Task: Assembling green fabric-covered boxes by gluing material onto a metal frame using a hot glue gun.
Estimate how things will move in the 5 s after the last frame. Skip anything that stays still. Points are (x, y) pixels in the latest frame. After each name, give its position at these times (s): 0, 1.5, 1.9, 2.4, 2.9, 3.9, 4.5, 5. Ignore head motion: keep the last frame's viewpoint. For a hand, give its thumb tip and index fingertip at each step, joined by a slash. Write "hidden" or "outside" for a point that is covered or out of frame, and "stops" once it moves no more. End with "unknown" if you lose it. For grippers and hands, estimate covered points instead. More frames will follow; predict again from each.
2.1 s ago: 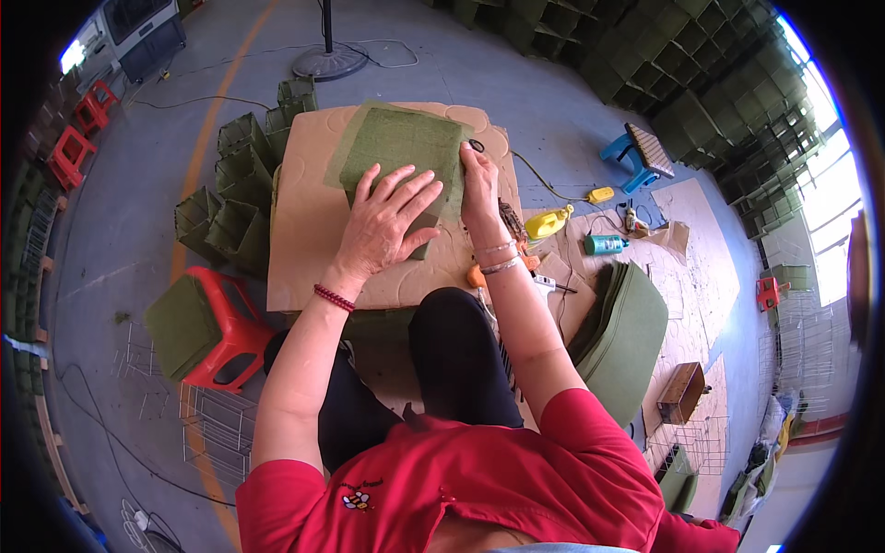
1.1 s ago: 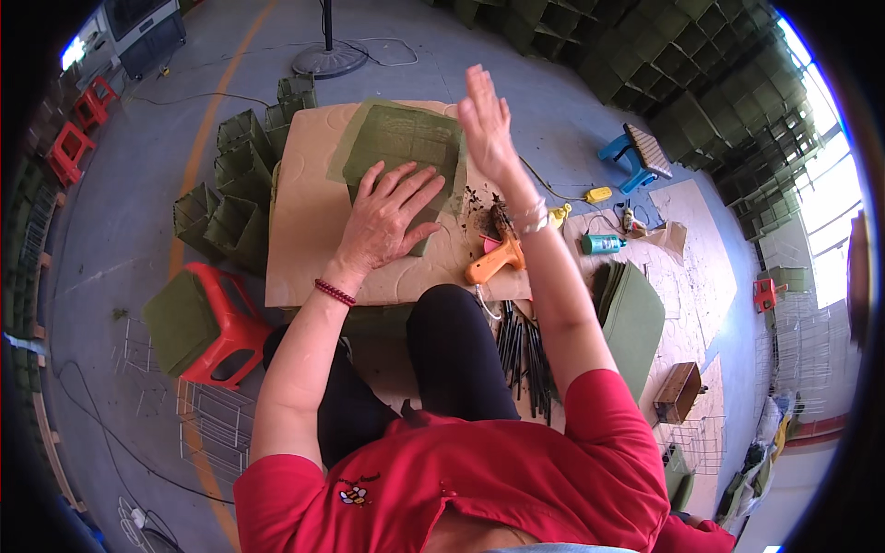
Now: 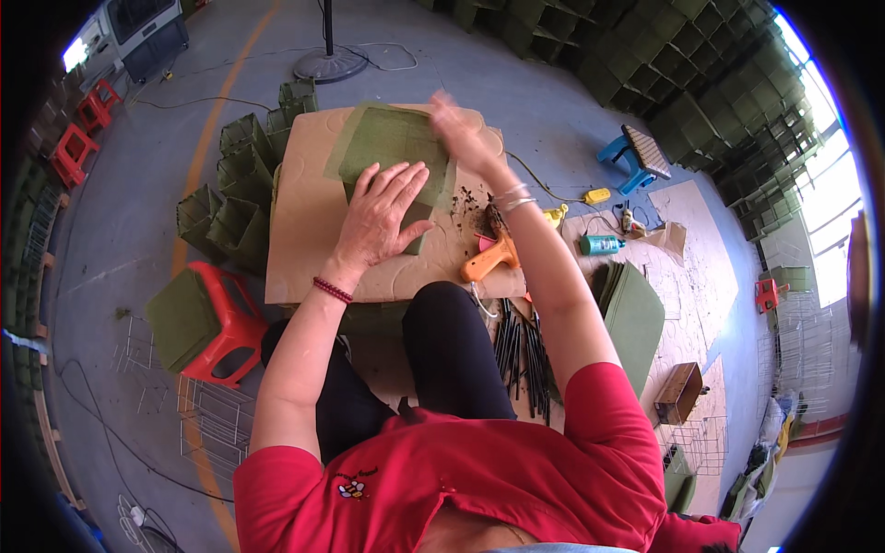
green fabric-covered box: (393, 158) (392, 181) (399, 181) (394, 171) (393, 172) (392, 174) (394, 173) (399, 163)
orange hot glue gun: (498, 246) (507, 234) (538, 234) (522, 192) (510, 188) (489, 142) (492, 189) (470, 191)
left hand: (434, 223)/(425, 170) (354, 212)/(357, 196) (365, 207)/(365, 190) (423, 212)/(438, 192) (425, 214)/(439, 196) (428, 218)/(437, 196) (423, 212)/(436, 193) (384, 197)/(382, 182)
right hand: (452, 96)/(451, 77) (489, 264)/(523, 255) (529, 263)/(528, 258) (520, 234)/(536, 220) (513, 231)/(528, 221) (497, 184)/(512, 177) (478, 223)/(478, 212) (441, 217)/(441, 202)

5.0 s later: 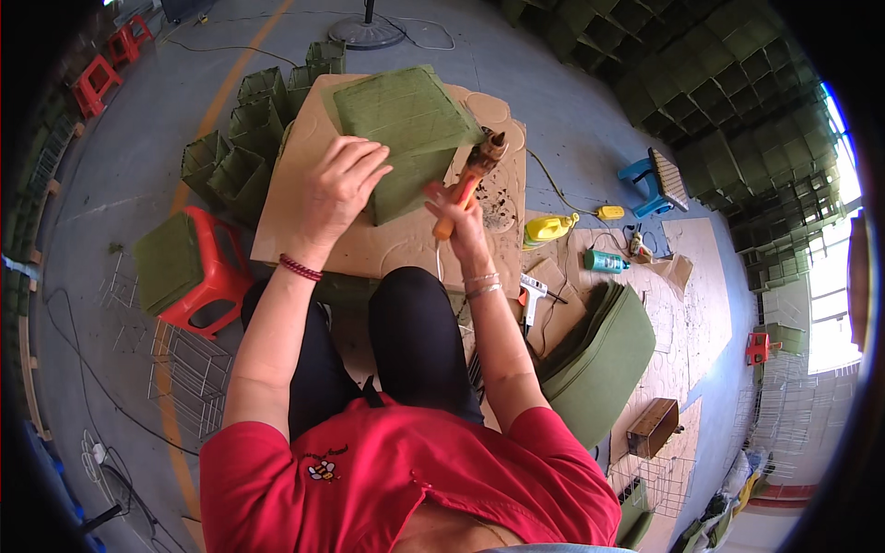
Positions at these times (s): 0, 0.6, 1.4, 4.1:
orange hot glue gun: (472, 174) (504, 234) (473, 237) (464, 229)
left hand: (383, 168)/(382, 152) (379, 174)/(390, 161) (379, 146)/(382, 135) unknown
right hand: (441, 200)/(445, 185) (500, 263)/(499, 232) (452, 277)/(456, 250) (437, 264)/(440, 247)

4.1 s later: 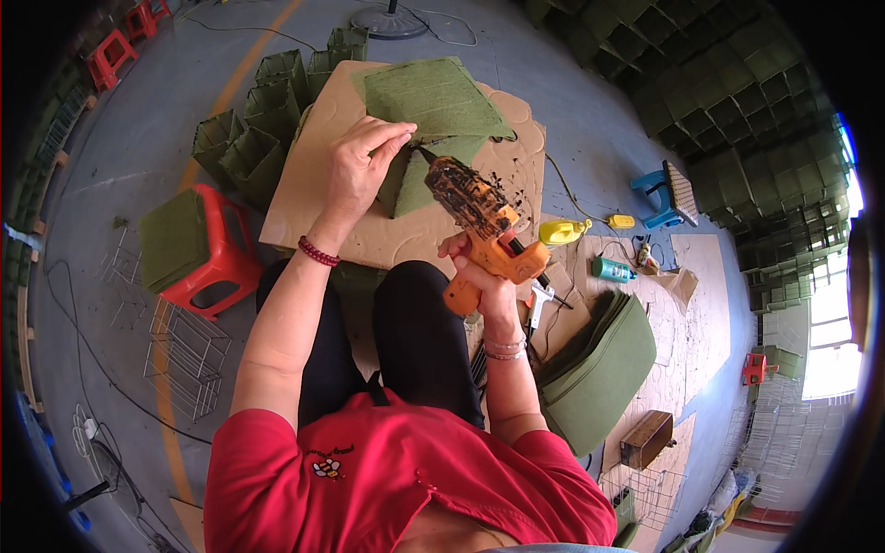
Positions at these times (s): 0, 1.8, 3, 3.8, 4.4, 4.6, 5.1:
orange hot glue gun: (485, 228) (498, 224) (505, 223) (512, 217) (512, 217) (515, 215) (524, 210)
right hand: (455, 262)/(460, 245) (464, 254)/(470, 234) (474, 247)/(483, 226) (482, 241)/(491, 222) (481, 242)/(490, 220) (485, 239)/(493, 222) (493, 233)/(502, 213)

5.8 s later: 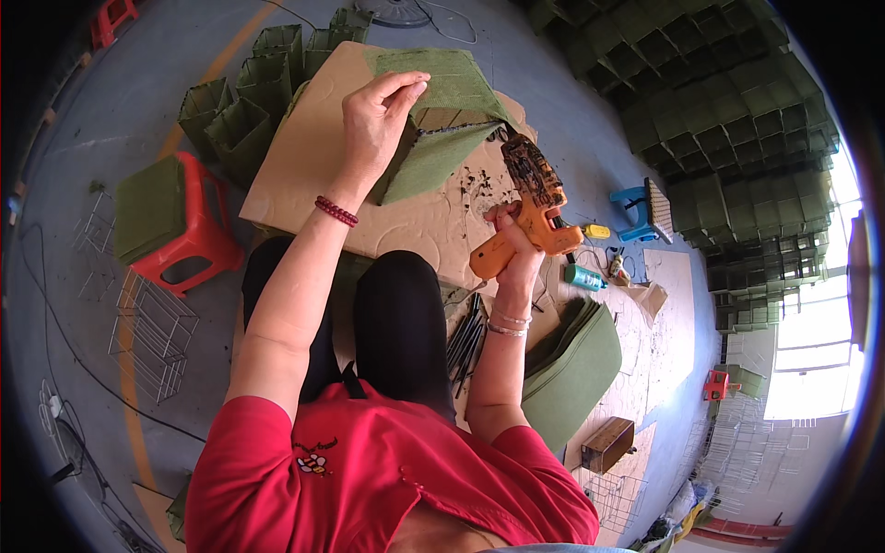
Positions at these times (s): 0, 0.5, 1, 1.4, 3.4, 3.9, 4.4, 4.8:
orange hot glue gun: (532, 202) (535, 203) (543, 205) (538, 206) (530, 220) (528, 221) (517, 230) (526, 233)
right hand: (503, 218)/(516, 202) (501, 221)/(512, 205) (496, 224)/(507, 209) (499, 219)/(509, 208) (469, 243)/(482, 218) (470, 243)/(481, 218) (452, 253)/(459, 233) (456, 253)/(463, 229)

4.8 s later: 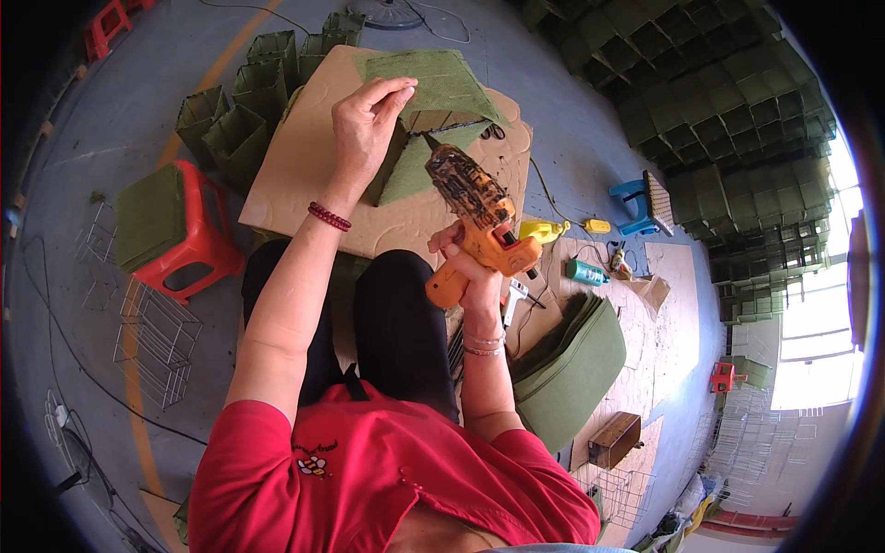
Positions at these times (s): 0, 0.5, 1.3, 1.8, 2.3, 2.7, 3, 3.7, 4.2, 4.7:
green fabric-covered box: (429, 116) (428, 116) (431, 117) (423, 114) (407, 111) stops
orange hot glue gun: (478, 217) (515, 205) (504, 228) (498, 237) stops
left hand: (407, 92)/(411, 85) (408, 88)/(411, 81) (408, 117)/(413, 108) (398, 147)/(401, 113) (359, 139)/(355, 90) (368, 123)/(365, 100) (392, 127)/(403, 108) (430, 130)/(429, 145) stops
right hand: (450, 250)/(456, 226) (484, 225)/(496, 206) (488, 225)/(483, 221) (487, 221)/(492, 217) (434, 190)/(438, 164) (495, 147)/(461, 163) (470, 133)/(454, 145) (462, 137)/(453, 142) (454, 141)/(450, 140) (443, 133)/(438, 143)

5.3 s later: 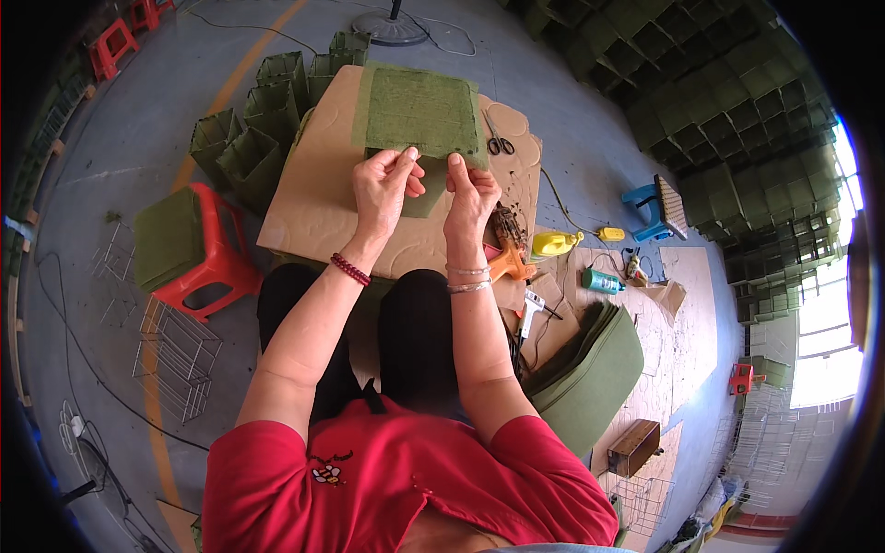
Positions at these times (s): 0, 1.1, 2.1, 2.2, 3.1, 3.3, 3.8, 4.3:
left hand: (414, 149)/(420, 161) (394, 147)/(398, 157) (373, 145)/(371, 169) (372, 145)/(369, 169) (386, 152)/(386, 150) (402, 162)/(398, 160) (396, 159)/(380, 175) (361, 125)/(360, 137)
right hand: (454, 156)/(449, 165) (429, 152)/(425, 163) (404, 149)/(402, 159) (401, 149)/(398, 159) (462, 176)/(445, 175) (464, 159)/(443, 157) (477, 132)/(456, 147) (465, 134)/(454, 149)

